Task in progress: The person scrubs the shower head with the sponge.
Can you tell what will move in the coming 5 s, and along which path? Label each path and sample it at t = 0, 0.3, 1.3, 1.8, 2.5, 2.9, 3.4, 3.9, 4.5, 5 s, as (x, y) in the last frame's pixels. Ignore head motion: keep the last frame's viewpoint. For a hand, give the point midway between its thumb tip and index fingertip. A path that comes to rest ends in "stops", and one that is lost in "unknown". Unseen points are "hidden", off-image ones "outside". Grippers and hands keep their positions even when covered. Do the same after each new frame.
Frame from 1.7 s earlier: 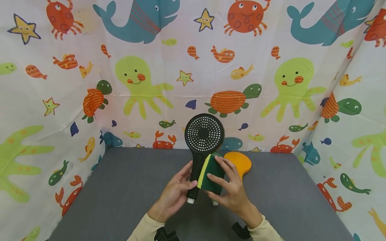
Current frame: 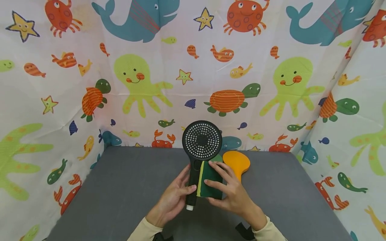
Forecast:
black shower head: (198, 159) (198, 160) (199, 159) (201, 161) (202, 168) (202, 174) (203, 172) (203, 173) stops
green and yellow sponge: (210, 179) (210, 179) (208, 183) (214, 174) (221, 166) (226, 161) (221, 164) (221, 164) (225, 161) (222, 163)
left hand: (196, 173) (196, 173) (196, 171) (198, 174) (197, 179) (197, 185) (198, 183) (198, 184) stops
right hand: (206, 189) (206, 188) (203, 192) (209, 181) (216, 173) (221, 168) (217, 171) (217, 171) (220, 167) (217, 170)

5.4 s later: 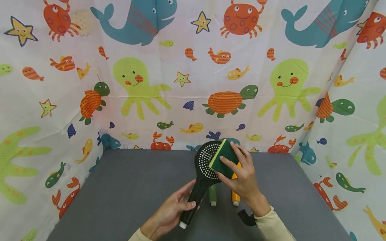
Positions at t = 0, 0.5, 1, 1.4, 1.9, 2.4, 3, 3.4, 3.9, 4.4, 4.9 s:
green and yellow sponge: (224, 159) (219, 166) (219, 167) (222, 162) (217, 166) (218, 162) (220, 161) (214, 165) (217, 161) (216, 159) (209, 164)
right hand: (220, 164) (215, 171) (215, 172) (218, 167) (212, 171) (214, 168) (214, 166) (209, 170) (212, 166) (211, 163) (204, 169)

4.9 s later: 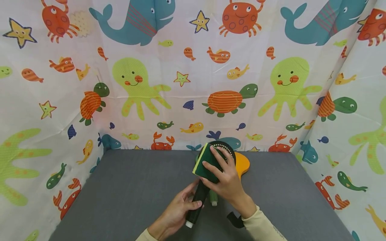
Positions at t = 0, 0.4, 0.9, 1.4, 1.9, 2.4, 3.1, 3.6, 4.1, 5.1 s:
black shower head: (204, 183) (203, 171) (202, 171) (200, 163) (197, 163) (195, 163) (194, 164) (195, 164) (198, 165) (192, 172)
green and yellow sponge: (209, 163) (207, 168) (208, 170) (206, 178) (203, 187) (203, 191) (206, 185) (202, 193) (206, 186) (222, 168)
left hand: (203, 188) (201, 184) (199, 182) (197, 177) (193, 173) (195, 174) (193, 176) (192, 174) (195, 179) (189, 181)
right hand: (204, 169) (202, 174) (203, 177) (202, 185) (198, 196) (197, 201) (200, 194) (196, 203) (200, 195) (219, 173)

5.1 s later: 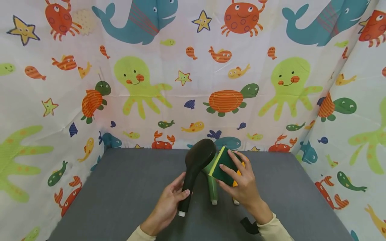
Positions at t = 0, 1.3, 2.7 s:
black shower head: (193, 171) (178, 171) (182, 172)
green and yellow sponge: (223, 167) (249, 169) (253, 173)
left hand: (190, 180) (178, 177) (182, 177)
right hand: (219, 171) (243, 173) (249, 176)

